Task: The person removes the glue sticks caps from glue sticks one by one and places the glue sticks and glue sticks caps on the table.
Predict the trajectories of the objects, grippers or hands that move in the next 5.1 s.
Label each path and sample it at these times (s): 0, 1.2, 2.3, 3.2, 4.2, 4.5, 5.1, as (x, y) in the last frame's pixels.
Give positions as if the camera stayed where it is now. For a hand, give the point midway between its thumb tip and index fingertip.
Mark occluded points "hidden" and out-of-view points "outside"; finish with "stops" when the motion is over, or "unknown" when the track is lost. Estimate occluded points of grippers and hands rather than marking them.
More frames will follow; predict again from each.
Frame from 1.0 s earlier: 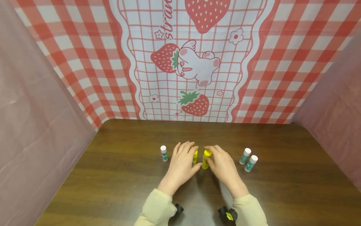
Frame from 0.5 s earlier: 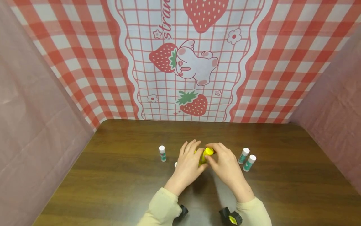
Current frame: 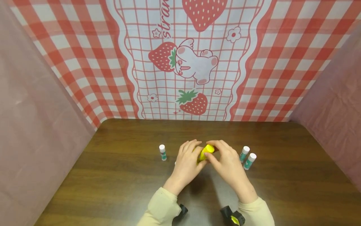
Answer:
left hand: (210, 155) (209, 151) (205, 149) stops

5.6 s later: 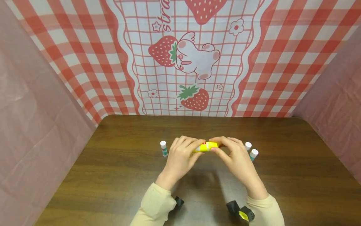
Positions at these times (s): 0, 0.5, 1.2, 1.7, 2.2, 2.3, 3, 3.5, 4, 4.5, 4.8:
yellow glue stick: (199, 148) (199, 148) (200, 148) (200, 148) (198, 145) (186, 142) (180, 139) (163, 135) (151, 134) (151, 142) (151, 145)
yellow glue stick cap: (213, 146) (213, 145) (215, 146) (215, 147) (218, 143) (238, 137) (230, 139) (218, 144) (214, 146) (212, 151) (212, 152)
left hand: (207, 146) (207, 147) (207, 147) (207, 147) (200, 144) (193, 141) (185, 137) (169, 134) (156, 133) (154, 139) (155, 141)
right hand: (213, 146) (215, 145) (216, 146) (216, 147) (224, 143) (234, 139) (230, 139) (219, 142) (215, 146) (216, 147) (214, 151)

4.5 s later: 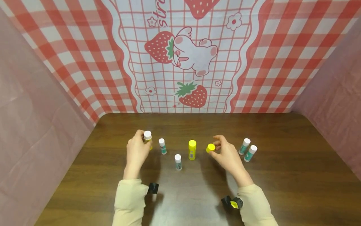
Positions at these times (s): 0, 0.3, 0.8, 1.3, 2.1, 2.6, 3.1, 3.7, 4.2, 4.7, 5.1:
white glue stick cap: (178, 158) (178, 158) (178, 158) (178, 158) (178, 158) (178, 158) (178, 158) (179, 155) (186, 157) (190, 156) (196, 153)
left hand: (152, 137) (153, 140) (152, 142) (152, 141) (155, 137) (168, 137) (183, 157) (183, 165) (186, 168) (185, 164) (182, 162)
right hand: (214, 145) (213, 149) (211, 150) (212, 151) (213, 148) (209, 140) (189, 154) (186, 158) (187, 156) (191, 156) (198, 153)

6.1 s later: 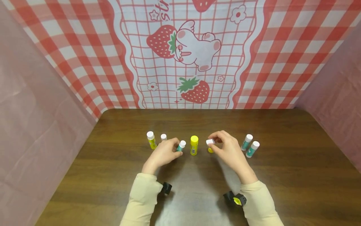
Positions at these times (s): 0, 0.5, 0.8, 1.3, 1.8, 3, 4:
white glue stick cap: (210, 143) (216, 142) (218, 142) (219, 145) (219, 146) stops
left hand: (185, 150) (187, 145) (186, 145) (183, 147) (185, 147) (184, 149) (172, 137)
right hand: (211, 141) (216, 140) (218, 140) (220, 142) (220, 144) (222, 147) (220, 143)

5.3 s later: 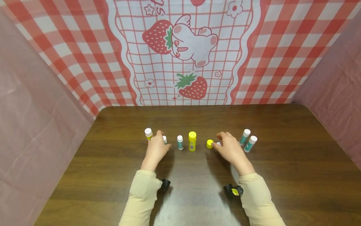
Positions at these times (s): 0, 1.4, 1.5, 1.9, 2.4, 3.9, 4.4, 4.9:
green and white glue stick: (165, 143) (175, 136) (177, 137) (187, 143) stops
white glue stick cap: (164, 138) (177, 129) (181, 130) (195, 139) (196, 142) stops
left hand: (170, 139) (182, 135) (186, 135) (198, 143) stops
right hand: (218, 139) (212, 134) (210, 134) (201, 138) (199, 142) stops

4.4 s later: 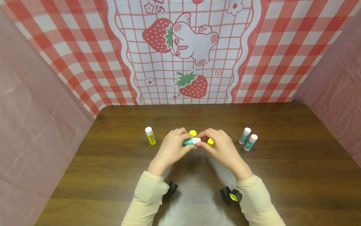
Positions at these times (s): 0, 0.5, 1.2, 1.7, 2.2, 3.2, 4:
green and white glue stick: (188, 143) (188, 142) (187, 140) (184, 138) (177, 134) (171, 135) (171, 139)
white glue stick cap: (197, 141) (197, 141) (201, 139) (202, 138) (206, 139) (210, 143) (208, 154)
left hand: (199, 143) (198, 144) (196, 142) (193, 138) (185, 133) (178, 134) (176, 138)
right hand: (200, 142) (200, 142) (204, 140) (204, 140) (208, 139) (215, 142) (211, 153)

